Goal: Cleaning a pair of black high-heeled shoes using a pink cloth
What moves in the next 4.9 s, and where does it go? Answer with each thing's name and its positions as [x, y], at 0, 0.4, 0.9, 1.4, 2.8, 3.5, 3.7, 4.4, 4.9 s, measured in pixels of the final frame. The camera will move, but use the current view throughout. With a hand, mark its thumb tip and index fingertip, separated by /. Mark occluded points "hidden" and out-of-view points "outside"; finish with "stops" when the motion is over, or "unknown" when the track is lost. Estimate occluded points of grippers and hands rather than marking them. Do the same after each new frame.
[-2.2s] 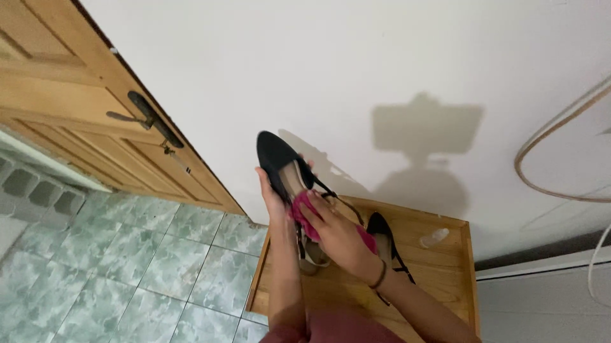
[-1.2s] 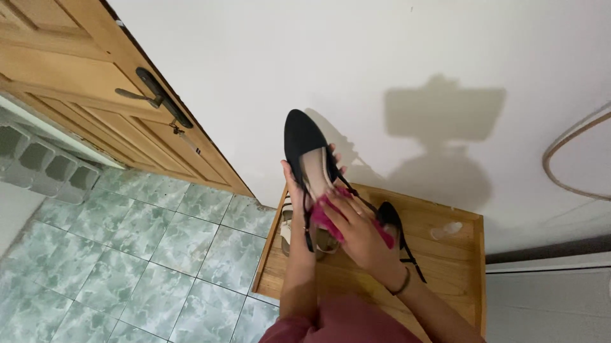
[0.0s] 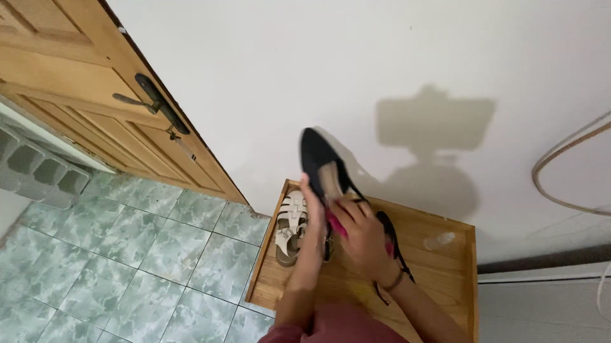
black pointed-toe strappy shoe: [329, 183] [289, 184] [318, 181] [322, 175] [307, 185] [295, 188] [299, 187] [296, 191] [318, 186]
pink cloth: [339, 224] [333, 240] [334, 221] [335, 206] [334, 212] [330, 222] [335, 215] [355, 216] [360, 225]
left hand: [301, 175]/[326, 172] [263, 178]/[281, 161] [293, 176]/[314, 174] [303, 168]/[321, 162] [280, 180]/[303, 161] [280, 181]/[269, 182] [279, 180]/[272, 186] [271, 188]/[286, 181] [287, 186]/[302, 172]
right hand: [341, 224]/[331, 203] [339, 247]/[326, 220] [340, 227]/[331, 207] [332, 213]/[321, 196] [337, 219]/[329, 194] [335, 228]/[327, 214] [332, 219]/[336, 209] [346, 214]/[346, 199] [370, 204]/[368, 194]

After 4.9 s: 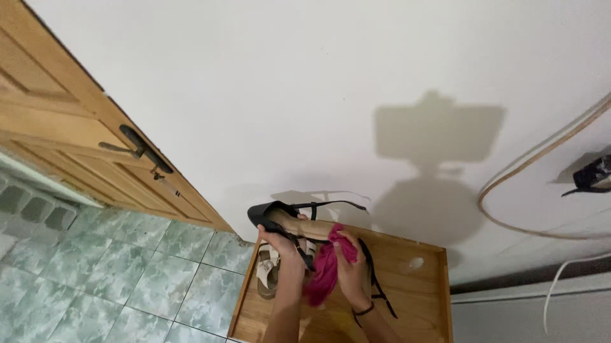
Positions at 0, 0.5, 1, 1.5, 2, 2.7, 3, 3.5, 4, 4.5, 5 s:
black pointed-toe strappy shoe: [291, 224] [300, 213] [311, 222] [328, 228] [334, 232] [309, 242] [304, 247] [308, 260] [299, 246] [299, 239] [295, 247]
pink cloth: [327, 264] [356, 269] [369, 278] [368, 273] [387, 251] [322, 228] [315, 232] [324, 239] [303, 276] [313, 275] [318, 294]
left hand: [261, 226]/[275, 211] [273, 206]/[294, 200] [294, 207]/[309, 207] [307, 213]/[312, 204] [323, 213]/[329, 208] [311, 227]/[313, 213] [303, 239]/[307, 229] [305, 238]/[299, 215] [291, 230]/[284, 211] [290, 219]/[280, 201] [282, 228]/[280, 214]
right hand: [336, 243]/[335, 233] [349, 230]/[349, 229] [359, 260]/[356, 251] [365, 268]/[352, 254] [377, 234]/[376, 221] [318, 226]/[313, 213] [310, 230]/[303, 219] [315, 230]/[309, 220] [300, 277]/[293, 263] [308, 280]/[294, 270] [306, 295]/[295, 288]

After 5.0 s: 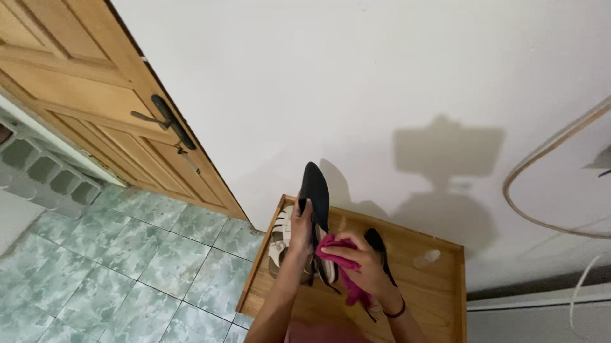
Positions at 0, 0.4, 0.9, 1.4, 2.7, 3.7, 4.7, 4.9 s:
black pointed-toe strappy shoe: [320, 219] [317, 220] [344, 241] [341, 236] [339, 240] [334, 230] stops
pink cloth: [344, 259] [365, 261] [376, 223] [363, 229] [364, 209] [355, 244] [359, 240] [361, 240]
left hand: [309, 200]/[306, 187] [309, 200]/[311, 193] [347, 230]/[343, 203] [353, 224]/[346, 195] [339, 234]/[342, 210] [335, 217]/[325, 194] [342, 218]/[334, 193] [343, 217]/[335, 192]
right hand: [332, 260]/[322, 251] [352, 248]/[347, 233] [365, 203]/[361, 191] [359, 221]/[356, 210] [340, 214]/[343, 198] [349, 244]/[367, 216] [358, 231]/[364, 237] [357, 230]/[362, 218]

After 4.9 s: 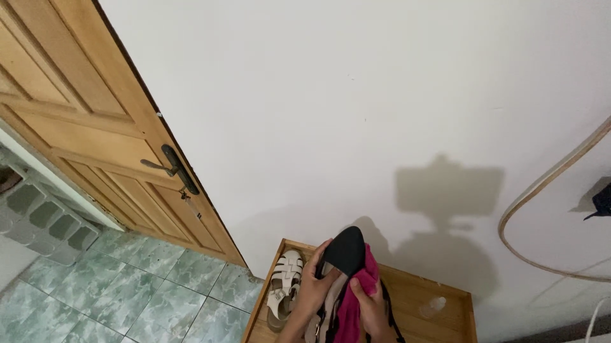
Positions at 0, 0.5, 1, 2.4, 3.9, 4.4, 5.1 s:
black pointed-toe strappy shoe: [336, 277] [340, 282] [336, 283] [337, 289] [336, 280] [340, 258] [349, 264]
pink cloth: [359, 289] [366, 285] [363, 281] [372, 257] [360, 289] [370, 247] [376, 267]
left hand: [340, 264]/[332, 239] [343, 270]/[335, 243] [342, 269]/[335, 245] [344, 272]/[340, 245] [344, 263]/[338, 235] [345, 246]/[336, 217] [362, 280]/[340, 228]
right hand: [355, 278]/[359, 265] [368, 265]/[368, 258] [358, 267]/[365, 254] [370, 244]/[374, 232] [365, 271]/[369, 262] [362, 242]/[362, 238] [372, 250]/[376, 241]

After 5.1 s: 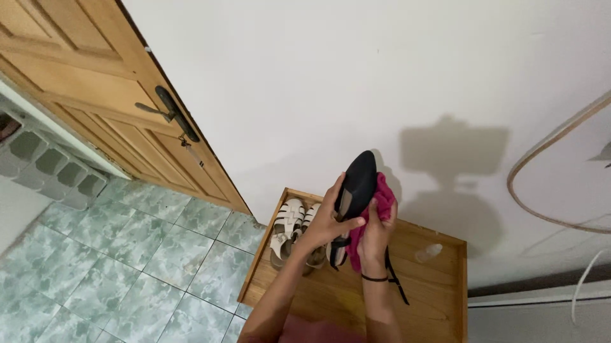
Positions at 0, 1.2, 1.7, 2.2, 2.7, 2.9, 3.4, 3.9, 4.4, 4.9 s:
black pointed-toe strappy shoe: [350, 207] [339, 235] [340, 238] [339, 235] [336, 234] [337, 234] [340, 235] [342, 237] [337, 228] [335, 233]
pink cloth: [377, 210] [357, 197] [370, 198] [378, 190] [381, 199] [379, 200] [382, 199] [392, 192] [385, 202] [380, 202]
left hand: [363, 222]/[342, 172] [354, 229]/[347, 206] [347, 244]/[355, 224] [350, 246]/[351, 210] [355, 240]/[353, 200] [355, 240]/[352, 200] [353, 238]/[352, 206] [357, 251]/[357, 209] [347, 243]/[347, 198] [344, 248]/[350, 209]
right hand: [375, 193]/[379, 184] [351, 198]/[343, 185] [342, 192]/[361, 191] [373, 197]/[364, 185] [376, 199]/[368, 191] [377, 199]/[372, 190] [381, 195]/[369, 189] [384, 188]/[382, 184] [384, 191]/[383, 172] [377, 195]/[367, 180]

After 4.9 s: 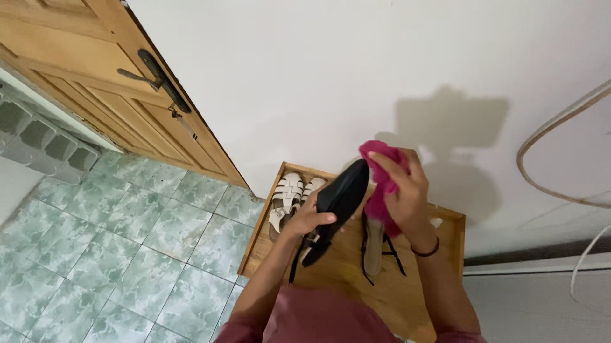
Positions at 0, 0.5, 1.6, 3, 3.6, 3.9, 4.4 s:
black pointed-toe strappy shoe: [335, 210] [336, 202] [325, 182] [318, 173] [326, 193] [309, 186] [337, 204]
pink cloth: [383, 178] [372, 178] [336, 177] [332, 188] [343, 156] [331, 218] [360, 165]
left hand: [344, 225]/[351, 185] [319, 182]/[336, 175] [314, 146]/[331, 146] [300, 152]/[327, 143] [315, 162]/[338, 158] [291, 157]/[325, 151] [321, 159]/[340, 158]
right hand: [380, 170]/[370, 155] [368, 160]/[366, 135] [340, 194]/[320, 168] [323, 199]/[316, 194] [343, 171]/[330, 150] [326, 214]/[309, 198] [346, 173]/[332, 153]

